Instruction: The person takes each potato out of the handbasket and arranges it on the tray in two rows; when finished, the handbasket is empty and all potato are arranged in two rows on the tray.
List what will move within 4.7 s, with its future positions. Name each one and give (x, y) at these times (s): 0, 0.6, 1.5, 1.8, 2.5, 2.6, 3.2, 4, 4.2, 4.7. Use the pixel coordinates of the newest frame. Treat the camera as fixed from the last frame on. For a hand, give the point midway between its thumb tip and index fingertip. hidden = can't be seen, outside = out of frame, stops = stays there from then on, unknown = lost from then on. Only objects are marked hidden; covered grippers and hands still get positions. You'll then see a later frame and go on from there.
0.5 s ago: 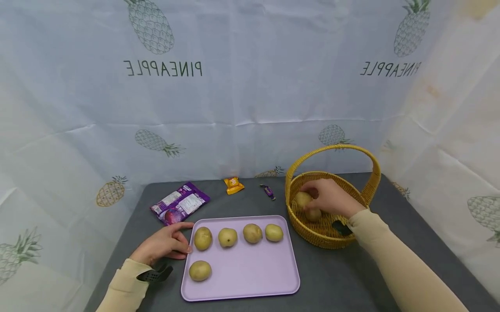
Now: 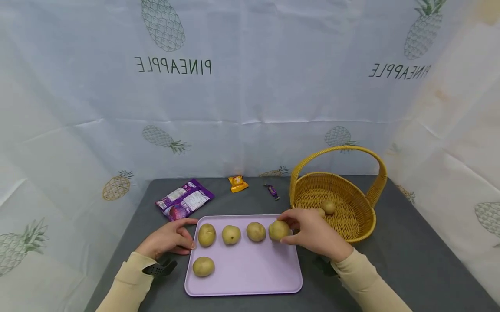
yellow-brown potato: (279, 231) (234, 257) (232, 262) stops
right hand: (279, 234) (232, 263) (229, 269) (229, 268) (228, 267) (228, 267) (227, 266) (245, 250) (276, 234) (330, 212)

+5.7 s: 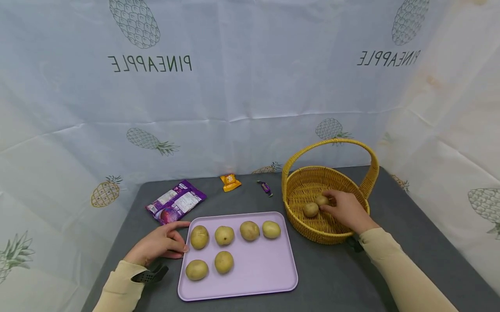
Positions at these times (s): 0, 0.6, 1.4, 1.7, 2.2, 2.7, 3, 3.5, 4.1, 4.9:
yellow-brown potato: (322, 201) (324, 203) (268, 231) (255, 247) (252, 255) stops
right hand: (323, 203) (326, 205) (269, 239) (257, 256) (254, 263) (252, 263) (251, 264) (252, 263) (253, 262) (287, 220)

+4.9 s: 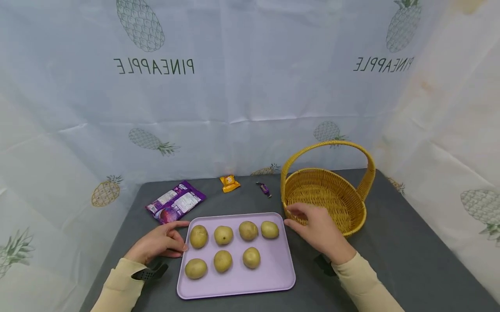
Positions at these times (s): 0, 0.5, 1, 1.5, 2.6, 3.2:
yellow-brown potato: (308, 211) (308, 211) (308, 210) (311, 212) (280, 244) (274, 253)
right hand: (286, 219) (312, 196) (307, 209) (311, 214) (280, 249) (274, 259)

